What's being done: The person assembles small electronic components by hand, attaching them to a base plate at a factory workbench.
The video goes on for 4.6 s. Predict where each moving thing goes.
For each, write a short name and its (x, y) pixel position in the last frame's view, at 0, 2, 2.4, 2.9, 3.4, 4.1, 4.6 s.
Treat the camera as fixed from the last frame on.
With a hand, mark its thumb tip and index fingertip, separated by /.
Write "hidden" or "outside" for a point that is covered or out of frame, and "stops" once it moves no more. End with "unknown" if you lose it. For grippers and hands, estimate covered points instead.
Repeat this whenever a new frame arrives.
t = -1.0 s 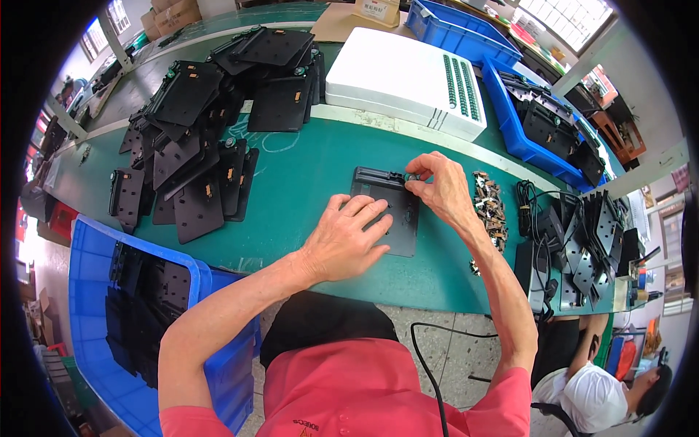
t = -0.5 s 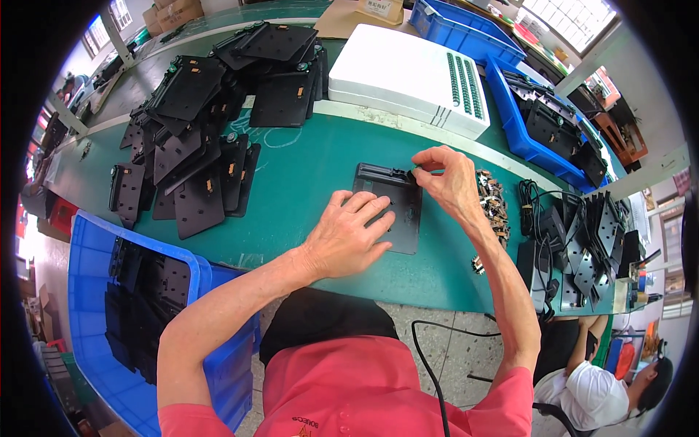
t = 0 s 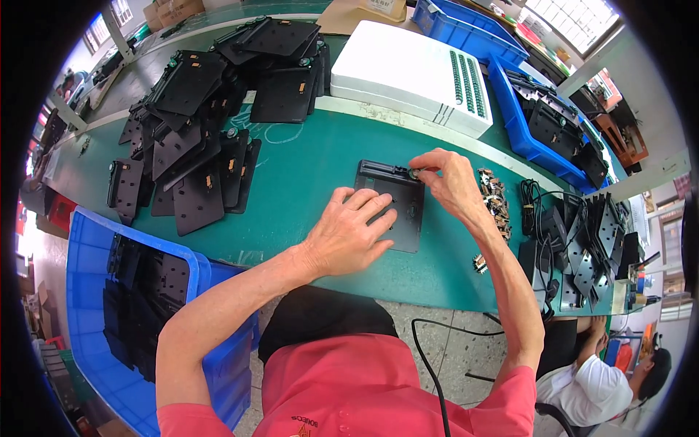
small copper and silver component: hidden (433, 221) (427, 224) (419, 217) (415, 215) stops
right hand: (422, 176)/(415, 164) (437, 222)/(431, 215) (429, 227)/(424, 213) (423, 223)/(423, 211) (417, 222)/(420, 209) (418, 228)/(422, 212) (430, 243)/(433, 230)

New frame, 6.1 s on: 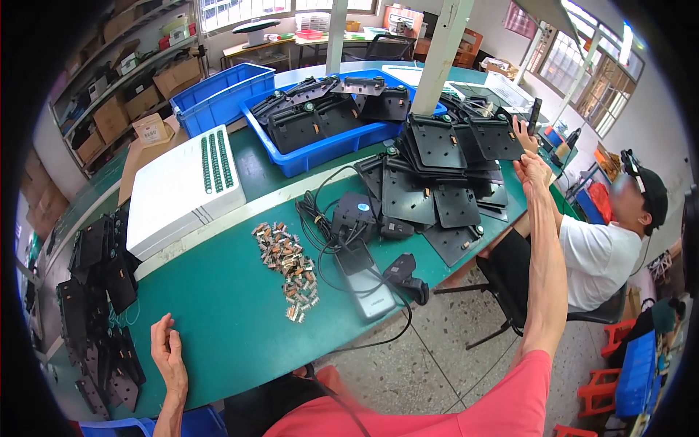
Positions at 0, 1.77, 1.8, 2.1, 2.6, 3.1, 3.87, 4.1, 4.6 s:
black plastic base plate: hidden hidden hidden outside outside outside outside outside (149, 405)
left hand: (171, 331)/(169, 316) (154, 353)/(137, 336) (138, 359)/(121, 343) outside outside outside outside outside (128, 433)/(133, 407)
right hand: (520, 153)/(520, 148) (208, 346)/(199, 341) (202, 354)/(196, 350) (197, 346)/(195, 345) (200, 348)/(196, 347) (196, 359)/(190, 356) (197, 357)/(192, 355) (196, 355)/(189, 355) (190, 358)/(167, 325)

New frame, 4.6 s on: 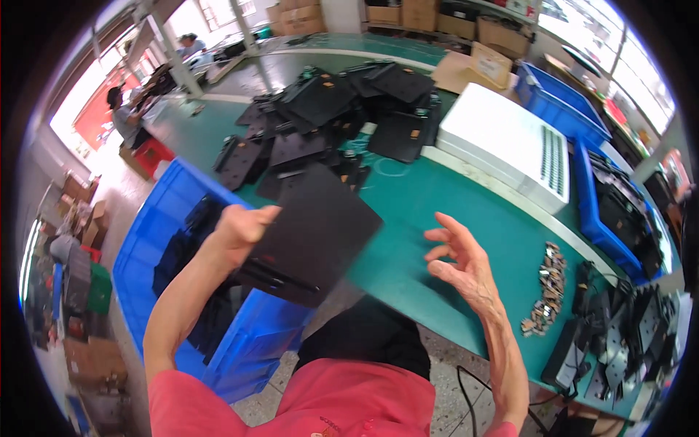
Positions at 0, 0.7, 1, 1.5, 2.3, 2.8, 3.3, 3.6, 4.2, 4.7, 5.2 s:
black plastic base plate: (311, 235) (460, 217) (476, 209) (462, 235) (463, 243) (464, 248) stops
small round green circuit board: hidden hidden hidden hidden hidden hidden hidden hidden (544, 183) (546, 163) (527, 171)
left hand: (254, 227)/(288, 216) (457, 188)/(462, 184) (449, 190)/(458, 182) (454, 241)/(464, 212) unknown
right hand: (431, 264)/(437, 219) (473, 257)/(482, 243) (497, 240)/(503, 230) (466, 250)/(470, 246) (540, 190)/(539, 190) (540, 189)/(542, 195) (547, 184)/(546, 178) (542, 184)/(544, 180) (544, 184)/(547, 182) (548, 165)/(547, 162) (541, 184)/(540, 175)

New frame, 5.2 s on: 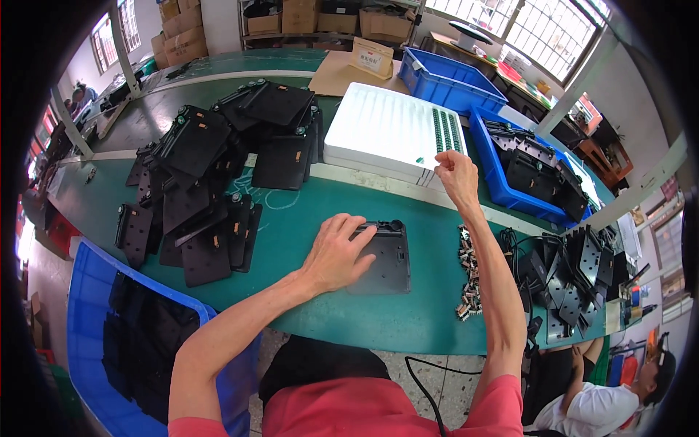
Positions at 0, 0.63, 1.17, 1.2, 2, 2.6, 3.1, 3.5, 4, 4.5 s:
black plastic base plate: (378, 258) (378, 259) (378, 260) (378, 260) (379, 271) stops
small round green circuit board: (421, 161) (419, 160) (419, 154) (417, 160) (415, 230) (399, 234) stops
right hand: (438, 169)/(435, 160) (426, 158)/(423, 158) (425, 152)/(421, 153) (424, 157)/(420, 157) (418, 238)/(412, 225) (403, 233)/(410, 229) (404, 235)/(407, 230) stops

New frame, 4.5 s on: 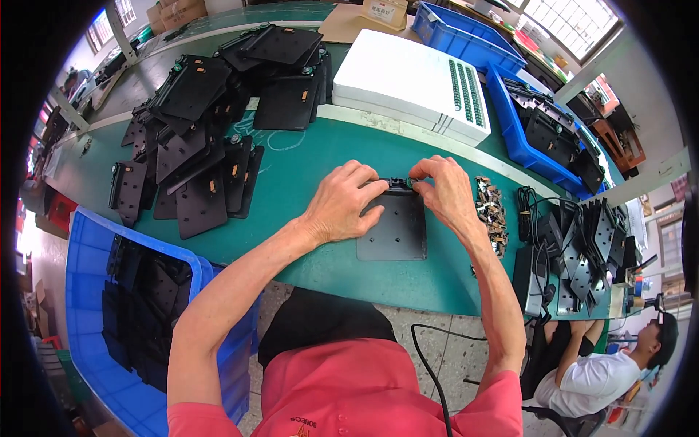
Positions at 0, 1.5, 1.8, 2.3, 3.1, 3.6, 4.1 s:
small copper and silver component: hidden hidden hidden hidden hidden (483, 205) (465, 215)
right hand: (419, 185)/(416, 176) (448, 199)/(447, 187) (460, 221)/(458, 209) (416, 187)/(415, 177) (412, 183)/(413, 178) (487, 211)/(486, 199) (465, 222)/(468, 210)

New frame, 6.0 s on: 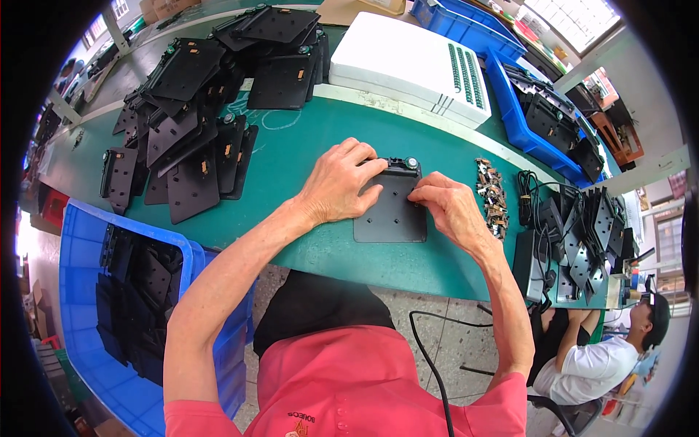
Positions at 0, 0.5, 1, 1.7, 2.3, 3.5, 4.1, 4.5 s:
black plastic base plate: (389, 202) (389, 202) (388, 202) (387, 202) (379, 201) (399, 183) stops
small round green circuit board: (412, 163) (412, 163) (412, 163) (412, 163) (412, 163) (412, 163) (428, 150) (431, 149)
small copper and silver component: (412, 197) (416, 196) (417, 198) (414, 197) (459, 199) (459, 199) (483, 196) (488, 195)
right hand: (427, 204)/(414, 197) (422, 208)/(416, 195) (420, 206)/(416, 195) (423, 205)/(419, 191) (419, 221)/(422, 202) (439, 211)/(433, 205) (430, 210)/(422, 205) (428, 209)/(422, 206)

